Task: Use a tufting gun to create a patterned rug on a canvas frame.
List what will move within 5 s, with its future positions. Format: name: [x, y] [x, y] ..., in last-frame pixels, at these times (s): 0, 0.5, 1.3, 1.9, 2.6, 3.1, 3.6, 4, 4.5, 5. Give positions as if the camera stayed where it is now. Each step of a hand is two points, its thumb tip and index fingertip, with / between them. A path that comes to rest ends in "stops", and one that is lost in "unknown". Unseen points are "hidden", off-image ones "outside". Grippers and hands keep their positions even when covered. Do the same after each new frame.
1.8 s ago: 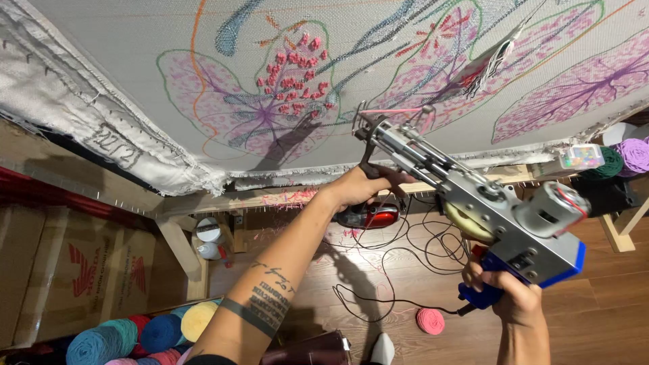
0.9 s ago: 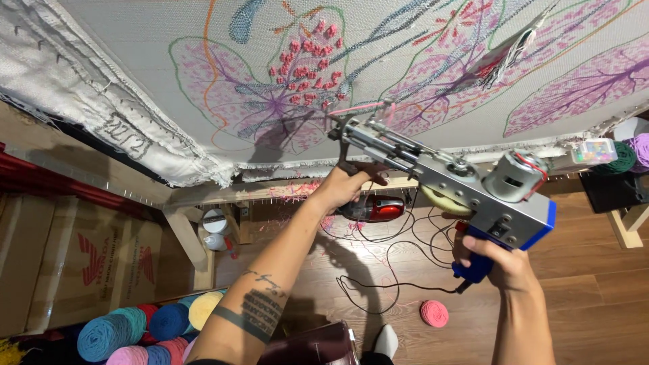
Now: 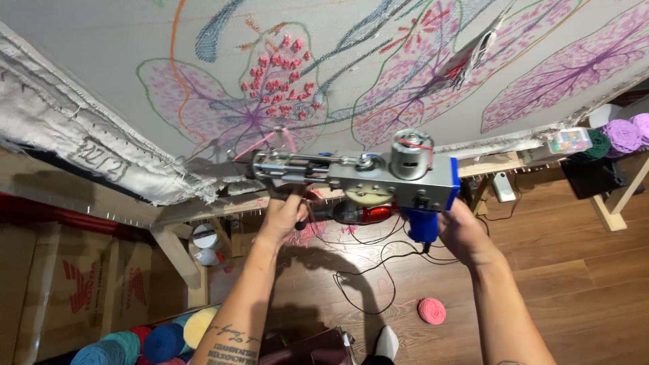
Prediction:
silver and blue tufting gun: [370, 179] [405, 190] [426, 198] [436, 204] [425, 194] stops
left hand: [300, 186]/[307, 201] [333, 194]/[335, 208] [351, 189]/[349, 194] [356, 179]/[350, 184] [349, 175]/[349, 174] stops
right hand: [432, 199]/[418, 187] [426, 223]/[429, 217] [430, 241]/[424, 237] [437, 253]/[433, 234] [435, 249]/[432, 232] [432, 249]/[430, 230] [424, 247]/[427, 257] [424, 246]/[429, 256] [437, 254]/[435, 235] [437, 255]/[435, 238]

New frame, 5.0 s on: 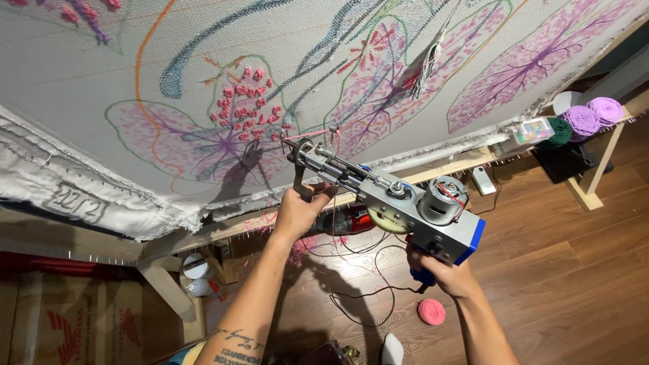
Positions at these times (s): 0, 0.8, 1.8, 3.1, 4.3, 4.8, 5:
silver and blue tufting gun: [399, 206] [397, 206] [413, 207] [402, 199] [354, 180] [397, 186] [424, 195]
left hand: [331, 193]/[328, 192] [333, 194]/[330, 193] [342, 192]/[332, 191] [338, 179]/[336, 183] [302, 150]/[297, 168] [336, 169]/[337, 170] [351, 177]/[357, 184]
right hand: [422, 261]/[418, 244] [421, 261]/[416, 247] [429, 262]/[424, 253] [411, 249]/[406, 233] [366, 235]/[372, 220] [409, 245]/[408, 222] [435, 255]/[426, 232]

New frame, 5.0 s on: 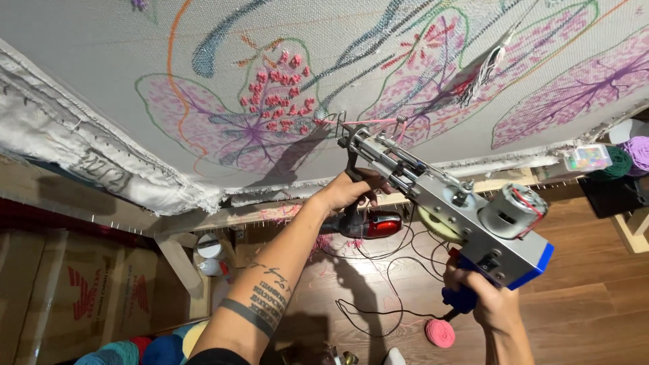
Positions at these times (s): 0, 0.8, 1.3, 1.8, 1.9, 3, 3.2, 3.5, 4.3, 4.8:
silver and blue tufting gun: [461, 213] [447, 212] [440, 208] [406, 190] [402, 189] [463, 213] [465, 216] [451, 213] [418, 191] [415, 187]
left hand: [384, 183]/[388, 190] [375, 193]/[368, 201] [373, 189]/[370, 194] [355, 162]/[353, 159] [353, 162]/[352, 159] [383, 177]/[386, 181] [387, 182]/[386, 172] [378, 186]/[382, 187] [369, 161]/[363, 167] [359, 154]/[361, 159]
right hand: [464, 279]/[457, 252] [447, 271]/[444, 252] [439, 267]/[434, 244] [407, 245]/[412, 232] [403, 244]/[410, 232] [461, 276]/[453, 251] [459, 278]/[456, 253] [449, 276]/[447, 251] [421, 250]/[423, 238] [411, 246]/[414, 231]

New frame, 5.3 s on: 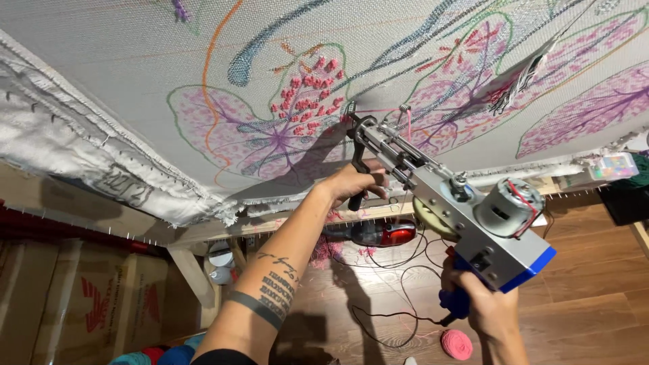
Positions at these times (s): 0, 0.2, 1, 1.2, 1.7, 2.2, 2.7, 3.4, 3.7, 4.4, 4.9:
silver and blue tufting gun: [462, 209] [479, 223] [489, 242] [490, 245] [500, 253] [476, 254] [482, 236] [502, 211] [517, 210] [471, 221] [457, 217]
left hand: [388, 182]/[391, 176] [401, 195]/[403, 199] [351, 154]/[358, 159] [362, 174]/[361, 171] [359, 142]/[369, 148] [377, 234]/[378, 200] [385, 218]/[382, 192] [412, 216]/[409, 215] [422, 215]/[418, 210] [381, 210]/[384, 216] [374, 195]/[371, 200]
right hand: [459, 277]/[458, 252] [476, 293]/[471, 268] [483, 316]/[479, 283] [484, 317]/[480, 285] [488, 325]/[484, 291] [476, 325]/[465, 290] [493, 308]/[482, 268] [535, 276]/[509, 250] [553, 275]/[526, 237] [484, 266]/[486, 260] [466, 264]/[465, 261]

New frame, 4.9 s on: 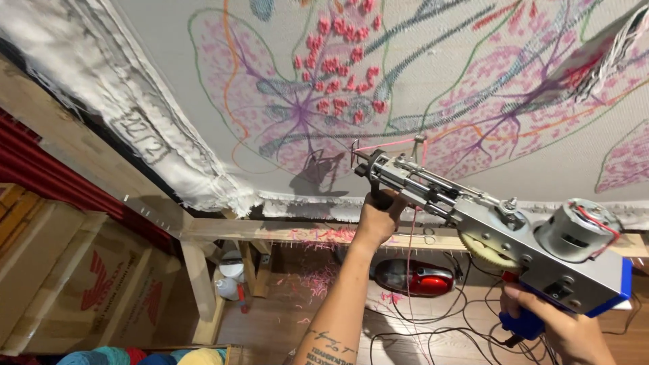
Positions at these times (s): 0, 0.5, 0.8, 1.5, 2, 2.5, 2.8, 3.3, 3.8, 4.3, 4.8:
silver and blue tufting gun: [504, 231] [496, 226] [487, 227] [458, 222] [469, 224] [471, 223] [476, 222] [482, 221] [476, 218] [441, 208] [446, 205]
left hand: [400, 197]/[397, 204] [400, 183]/[394, 186] [399, 178]/[396, 177] [377, 175]/[375, 179] [373, 183]/[378, 186] [374, 183]/[377, 188] [376, 182]/[375, 188] [378, 183]/[377, 190] [377, 181]/[376, 186] [365, 168]/[360, 161] [358, 160]/[348, 151]
right hand: [514, 294]/[512, 290] [509, 303]/[503, 287] [498, 304]/[506, 286] [458, 297]/[475, 271] [471, 298]/[489, 263] [471, 294]/[489, 263] [479, 294]/[494, 265] [483, 298]/[500, 252] [473, 295]/[492, 268] [429, 279]/[447, 249] [434, 276]/[454, 258]

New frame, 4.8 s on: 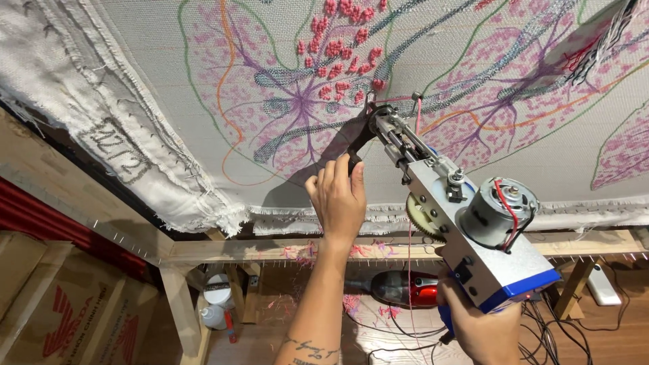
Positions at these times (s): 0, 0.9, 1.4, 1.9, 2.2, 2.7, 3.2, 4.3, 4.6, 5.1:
silver and blue tufting gun: [454, 211] [498, 209] [573, 228] [535, 222] [518, 214] [512, 214] [529, 219] [463, 198] [460, 195] [474, 193]
left hand: [360, 166]/[348, 157] [445, 189]/[423, 178] [471, 208]/[465, 205] [449, 204]/[448, 203] [446, 206]/[440, 201] [454, 205]/[441, 193] [460, 204]/[445, 197] [416, 180]/[411, 164] [427, 170]/[405, 163] [434, 171]/[412, 157]
right hand: [445, 287]/[464, 268] [505, 289]/[511, 259] [586, 323]/[569, 299] [557, 317]/[554, 282] [546, 305]/[549, 276] [537, 310]/[560, 277] [546, 312]/[537, 270] [469, 277]/[481, 253] [455, 267]/[480, 248] [468, 272]/[484, 255]

